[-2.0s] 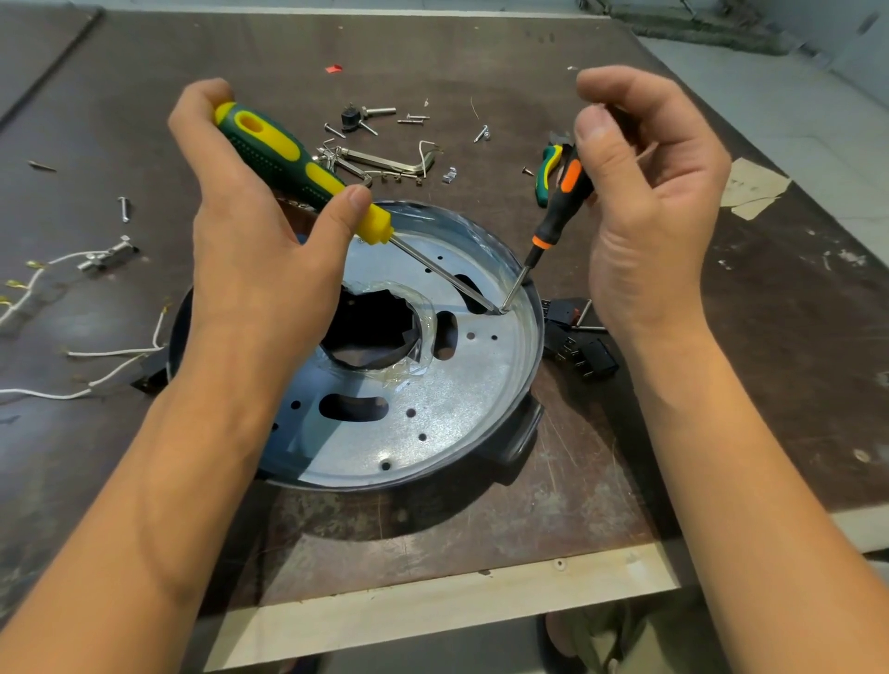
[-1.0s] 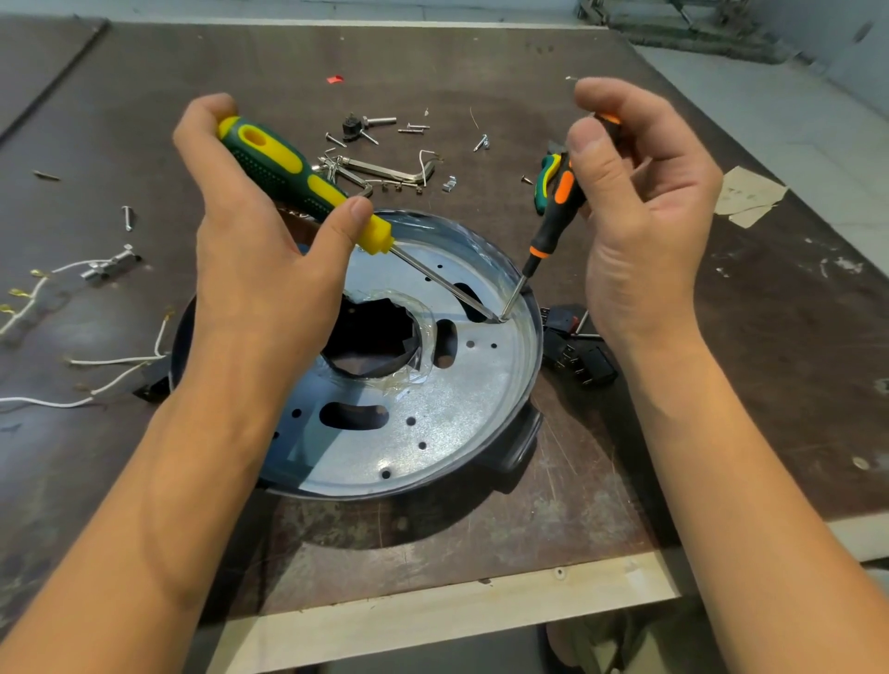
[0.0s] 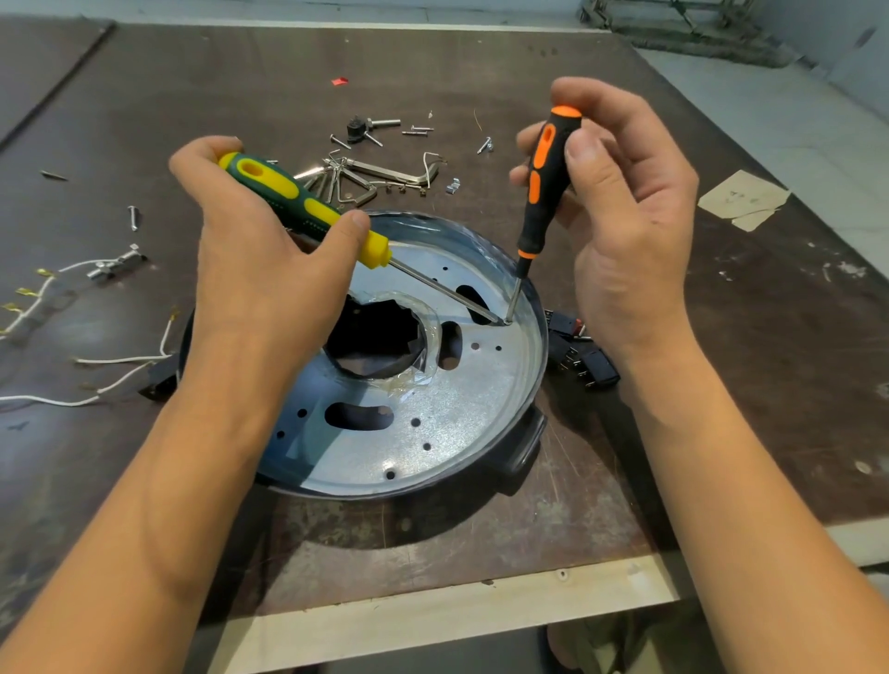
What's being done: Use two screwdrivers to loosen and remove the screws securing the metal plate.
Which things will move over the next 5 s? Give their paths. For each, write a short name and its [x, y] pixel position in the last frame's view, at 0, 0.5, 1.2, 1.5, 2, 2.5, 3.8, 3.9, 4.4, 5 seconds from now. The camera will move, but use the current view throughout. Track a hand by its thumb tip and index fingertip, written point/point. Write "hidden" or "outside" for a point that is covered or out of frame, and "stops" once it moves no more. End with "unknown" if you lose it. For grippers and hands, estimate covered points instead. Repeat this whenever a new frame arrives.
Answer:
green and yellow screwdriver: [343, 232] [345, 244] [362, 294] [362, 296] [380, 318] [354, 305] [367, 322] stops
black and orange screwdriver: [539, 208] [540, 211] [546, 221] [552, 227] [557, 229] [559, 230] [555, 222] [559, 224] [570, 228] [564, 224]
left hand: [357, 208]/[261, 156] [375, 223]/[251, 165] [365, 288]/[331, 267] [366, 292]/[338, 261] [381, 333]/[351, 300] [352, 299]/[319, 270] [360, 320]/[324, 305] [365, 326]/[323, 306] [359, 325]/[321, 311] [361, 328]/[320, 315]
right hand: [566, 152]/[556, 103] [558, 151]/[553, 102] [551, 153]/[552, 105] [551, 149]/[557, 114] [542, 154]/[563, 121] [554, 154]/[568, 122] [580, 156]/[571, 107] [594, 154]/[574, 114] [584, 151]/[582, 123] [609, 158]/[585, 119]

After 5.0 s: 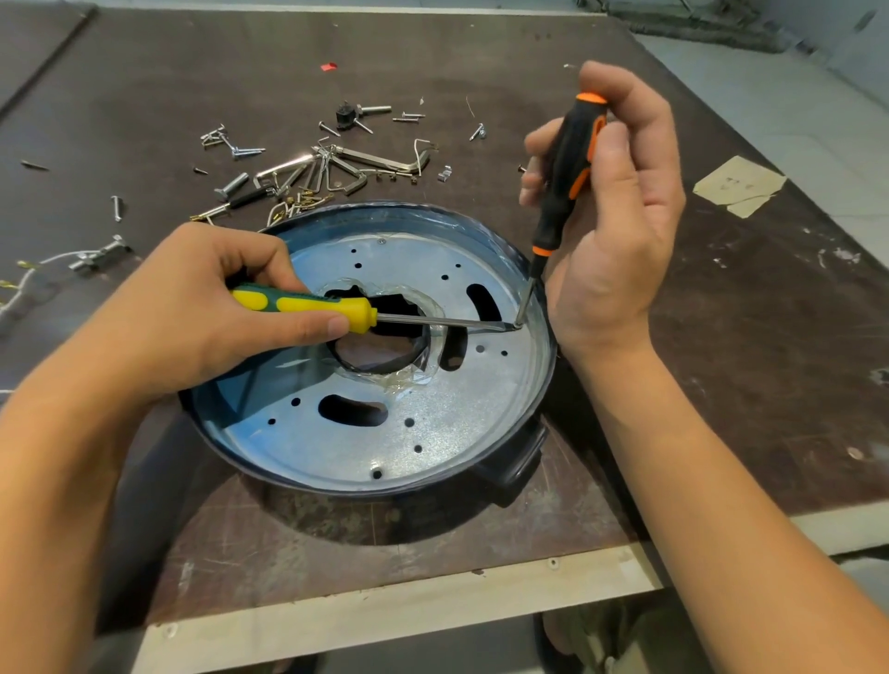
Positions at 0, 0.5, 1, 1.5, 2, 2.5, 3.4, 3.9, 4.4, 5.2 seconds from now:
right hand: [599, 139]/[575, 99] [547, 133]/[577, 101] [569, 138]/[582, 84] [595, 136]/[576, 99] [544, 138]/[573, 90] [566, 137]/[571, 88] [569, 137]/[576, 97] [564, 141]/[572, 84] [591, 150]/[576, 96] [568, 128]/[568, 93]

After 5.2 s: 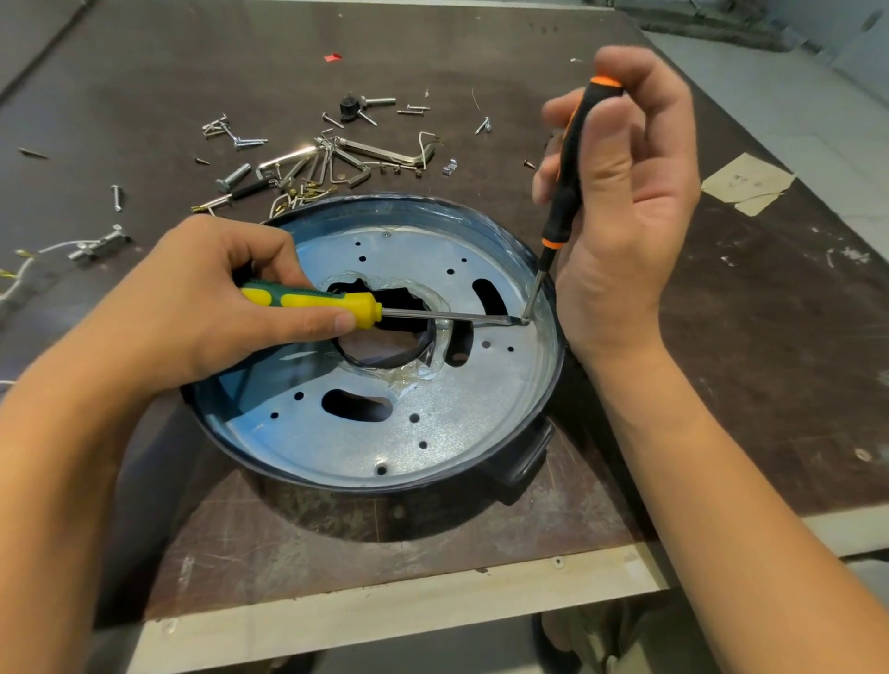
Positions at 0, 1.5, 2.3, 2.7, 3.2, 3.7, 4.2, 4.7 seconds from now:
right hand: [582, 118]/[582, 82] [599, 123]/[598, 87] [596, 123]/[599, 72] [603, 127]/[607, 70] [584, 134]/[604, 85] [568, 129]/[597, 75] [597, 138]/[605, 78] [584, 124]/[605, 83]

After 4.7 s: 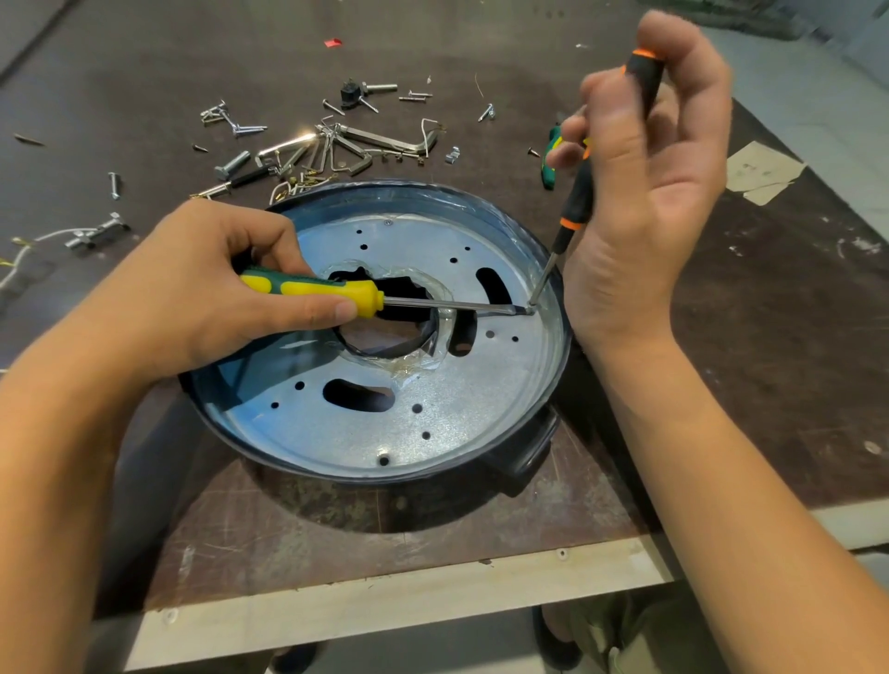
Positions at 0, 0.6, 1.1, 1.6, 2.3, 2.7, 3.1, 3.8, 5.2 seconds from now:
black and orange screwdriver: [586, 182] [592, 185] [588, 180] [595, 182] [581, 176] [593, 179] [589, 177] [606, 170] [603, 239]
right hand: [594, 105]/[616, 61] [603, 97]/[636, 43] [604, 109]/[624, 62] [632, 105]/[632, 61] [616, 110]/[614, 51] [625, 109]/[607, 65] [638, 105]/[638, 53] [547, 169]/[551, 160] [575, 253]/[590, 272]

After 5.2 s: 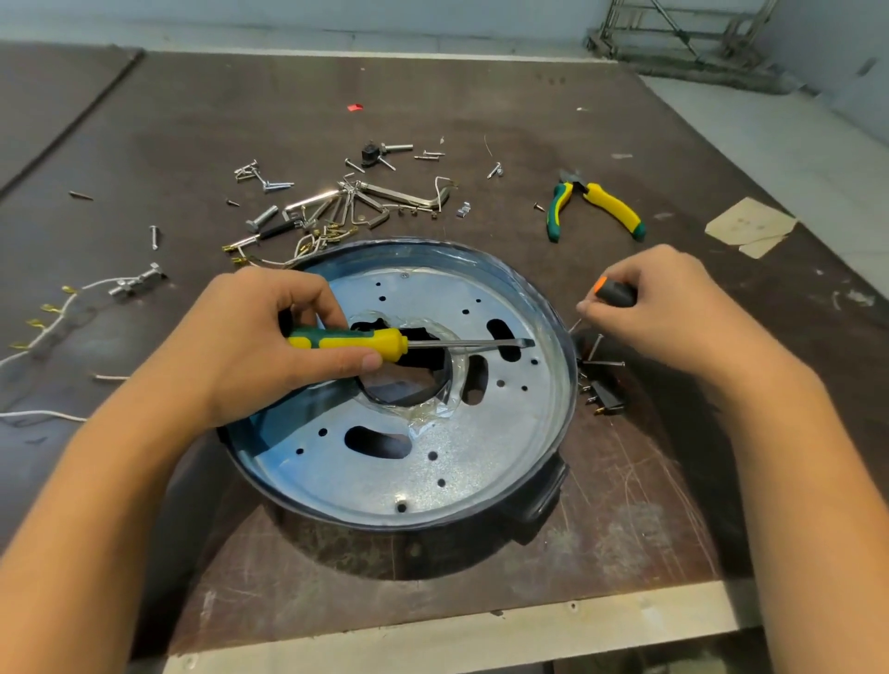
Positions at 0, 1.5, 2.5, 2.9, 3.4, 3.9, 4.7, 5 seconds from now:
green and yellow screwdriver: [389, 345] [218, 260] [234, 264] [260, 270] [239, 258] [232, 251] [258, 260] [278, 266]
black and orange screwdriver: [606, 295] [409, 189] [381, 185] [388, 188] [395, 186] [404, 180] stops
round cooker base with metal plate: [397, 381] [397, 381] [397, 381] [397, 381] [397, 381] [397, 374] [394, 365] [392, 348]
left hand: [380, 359]/[344, 339] [242, 255]/[202, 239] [248, 255]/[213, 247] [274, 256]/[237, 250] [256, 245]/[215, 236] [254, 241]/[218, 217] [265, 251]/[227, 242] [285, 258]/[254, 251]
right hand: [579, 307]/[595, 324] [410, 109]/[400, 124] [375, 121]/[357, 99] [375, 128]/[372, 96] [380, 123]/[378, 97] [423, 125]/[406, 87] [408, 115]/[392, 90] [389, 117]/[407, 79]

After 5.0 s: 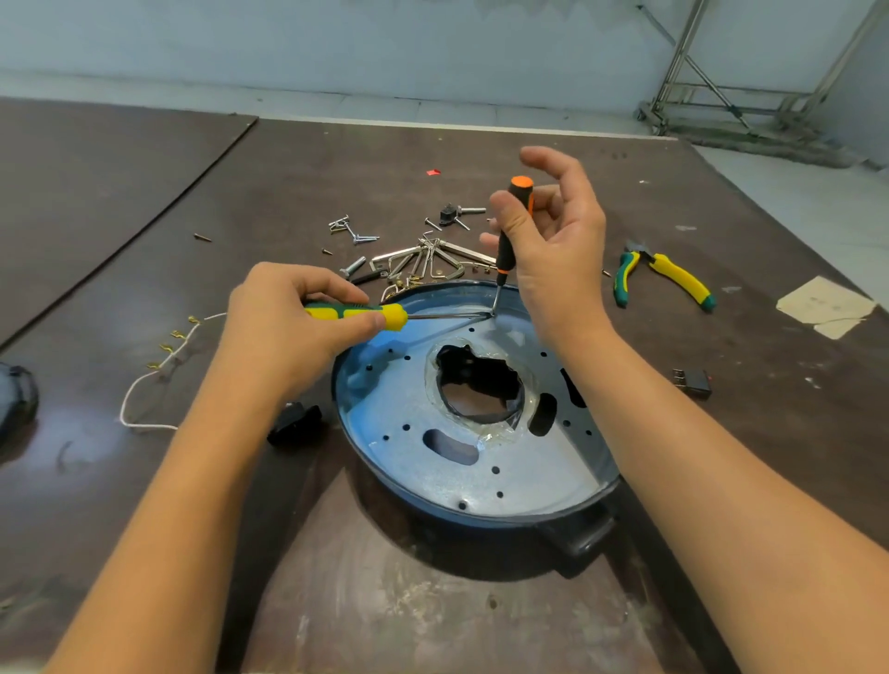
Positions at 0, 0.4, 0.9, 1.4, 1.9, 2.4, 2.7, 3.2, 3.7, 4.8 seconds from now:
green and yellow screwdriver: [386, 317] [391, 323] [398, 324] stops
black and orange screwdriver: [507, 249] [519, 243] [538, 238] [534, 237] [529, 238] [532, 242] [529, 240] [527, 241] stops
left hand: [394, 311]/[367, 303] [393, 320]/[372, 312] [402, 318]/[381, 316] [403, 320]/[384, 314] [410, 322]/[382, 311] [415, 317]/[384, 313] stops
right hand: [497, 198]/[516, 168] [513, 190]/[523, 175] [554, 188]/[556, 175] [556, 191]/[552, 164] [537, 190]/[538, 170] [539, 188]/[544, 174] [549, 184]/[543, 169] [533, 200]/[538, 173] [535, 195]/[538, 167] [524, 194]/[533, 164]

